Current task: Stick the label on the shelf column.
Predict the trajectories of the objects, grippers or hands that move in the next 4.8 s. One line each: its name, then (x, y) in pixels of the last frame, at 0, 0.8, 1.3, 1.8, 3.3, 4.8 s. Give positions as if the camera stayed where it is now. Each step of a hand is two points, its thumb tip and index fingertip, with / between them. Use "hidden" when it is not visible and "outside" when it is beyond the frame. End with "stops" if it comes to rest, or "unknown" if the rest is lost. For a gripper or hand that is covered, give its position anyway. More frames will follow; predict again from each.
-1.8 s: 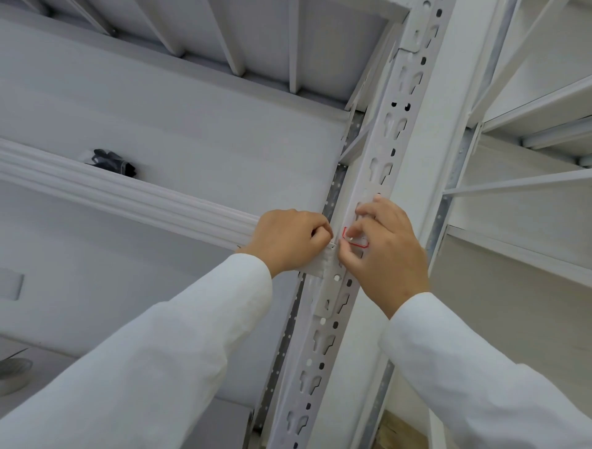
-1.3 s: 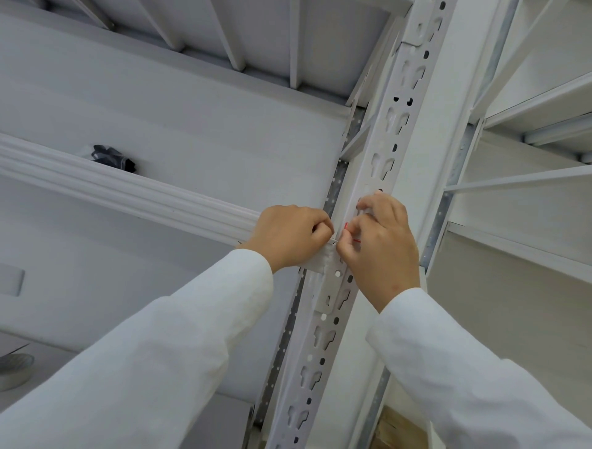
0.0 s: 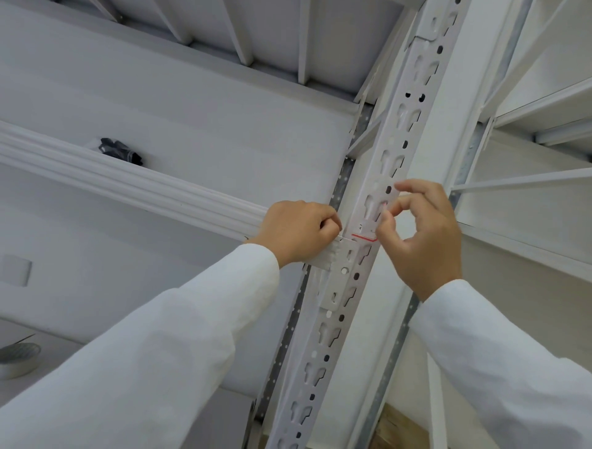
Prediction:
tiny white paper scrap: (386, 207) (348, 227) (150, 361) (69, 401) hidden hidden
left hand: (328, 216)/(340, 226) (349, 225)/(347, 230) (146, 357)/(142, 361) (60, 399)/(55, 412) (353, 208)/(356, 192) (341, 215)/(357, 215)
right hand: (388, 210)/(389, 218) (348, 226)/(357, 231) (200, 319)/(215, 318) (132, 356)/(144, 357) (399, 228)/(399, 213) (376, 222)/(389, 228)

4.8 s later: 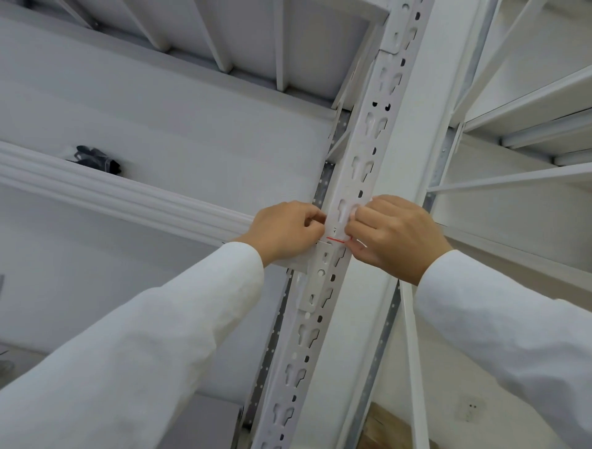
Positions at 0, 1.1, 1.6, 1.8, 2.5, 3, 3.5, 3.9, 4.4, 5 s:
left hand: (316, 219)/(332, 218) (314, 218)/(330, 216) (312, 219)/(329, 218) (313, 219)/(329, 217) (310, 220)/(329, 218) (309, 221)/(329, 218) (310, 220)/(330, 218) (311, 220)/(329, 218) (344, 220)/(342, 216) (327, 208)/(325, 215)
right hand: (349, 225)/(361, 231) (346, 231)/(355, 227) (354, 221)/(358, 226) (350, 229)/(353, 229) (356, 222)/(364, 232) (351, 228)/(359, 228) (354, 219)/(366, 227) (377, 207)/(381, 219) (347, 220)/(347, 228) (367, 222)/(364, 220)

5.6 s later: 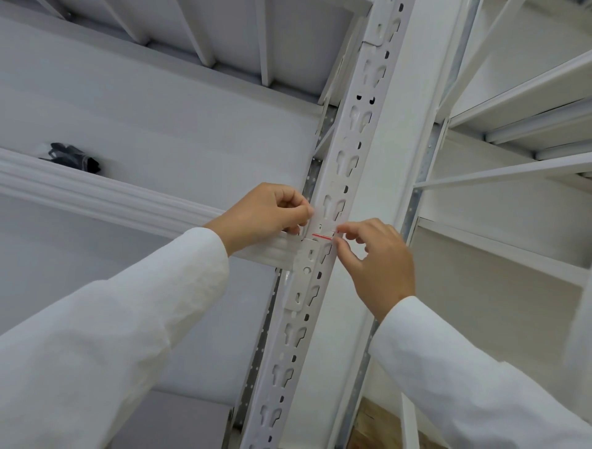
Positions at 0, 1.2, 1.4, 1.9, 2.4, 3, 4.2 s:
torn red-bordered white label: (324, 234) (324, 234) (324, 234) (321, 235) (319, 230) (304, 199) hidden
left hand: (312, 209)/(311, 215) (313, 211)/(310, 216) (313, 210)/(309, 217) (313, 211)/(310, 218) (322, 222)/(326, 220) (303, 198)/(301, 205) (305, 200)/(303, 207)
right hand: (338, 235)/(336, 231) (342, 228)/(343, 236) (341, 230)/(342, 232) (330, 236)/(332, 246) (322, 218)/(313, 227) (313, 233)/(319, 225) (320, 231)/(319, 216)

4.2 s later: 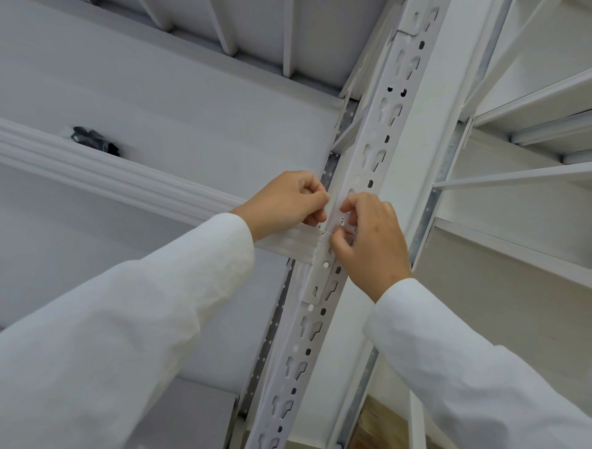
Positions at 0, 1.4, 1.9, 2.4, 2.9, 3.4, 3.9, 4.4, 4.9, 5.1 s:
torn red-bordered white label: hidden hidden hidden hidden (343, 211) (338, 213) (329, 204) stops
left hand: (328, 193)/(326, 200) (328, 194)/(327, 201) (328, 195)/(326, 202) (328, 196)/(326, 203) (345, 215)/(350, 212) (337, 207)/(340, 214) (328, 198)/(325, 206) stops
right hand: (342, 225)/(342, 210) (352, 224)/(352, 211) (356, 225)/(353, 212) (350, 229)/(351, 217) (350, 205)/(355, 213) (343, 208)/(350, 214) (348, 227)/(351, 225) (351, 227)/(352, 227) (355, 231)/(356, 226) (352, 232)/(356, 226)

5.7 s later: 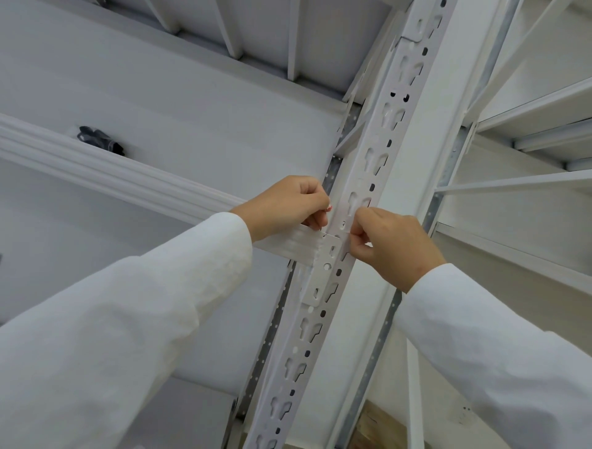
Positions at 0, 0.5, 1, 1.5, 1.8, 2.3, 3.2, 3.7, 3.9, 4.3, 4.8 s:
torn red-bordered white label: (329, 207) (329, 208) (328, 208) (329, 208) (340, 211) (341, 210) (330, 205) stops
left hand: (327, 201)/(326, 209) (326, 201)/(326, 208) (326, 202)/(325, 209) (326, 202)/(325, 210) (340, 207)/(337, 216) (348, 213)/(346, 218) (327, 201)/(326, 207) stops
right hand: (362, 234)/(365, 237) (356, 234)/(362, 226) (357, 230)/(362, 234) (365, 223)/(364, 225) (374, 210)/(373, 217) (345, 202)/(347, 212) (344, 221)/(348, 219) (356, 214)/(351, 214) (349, 219)/(346, 222) (364, 218)/(356, 224) (373, 209)/(359, 221)

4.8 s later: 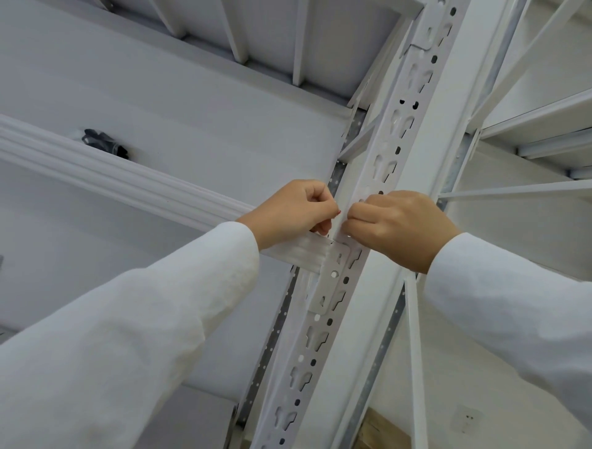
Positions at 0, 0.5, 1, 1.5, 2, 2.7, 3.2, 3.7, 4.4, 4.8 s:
right hand: (380, 216)/(366, 228) (370, 217)/(366, 230) (358, 219)/(356, 219) (357, 216)/(361, 228) (380, 211)/(375, 216) (359, 236)/(372, 233) (365, 233)/(372, 233) (360, 235)/(372, 234) (378, 226)/(376, 232) (361, 233)/(369, 235)

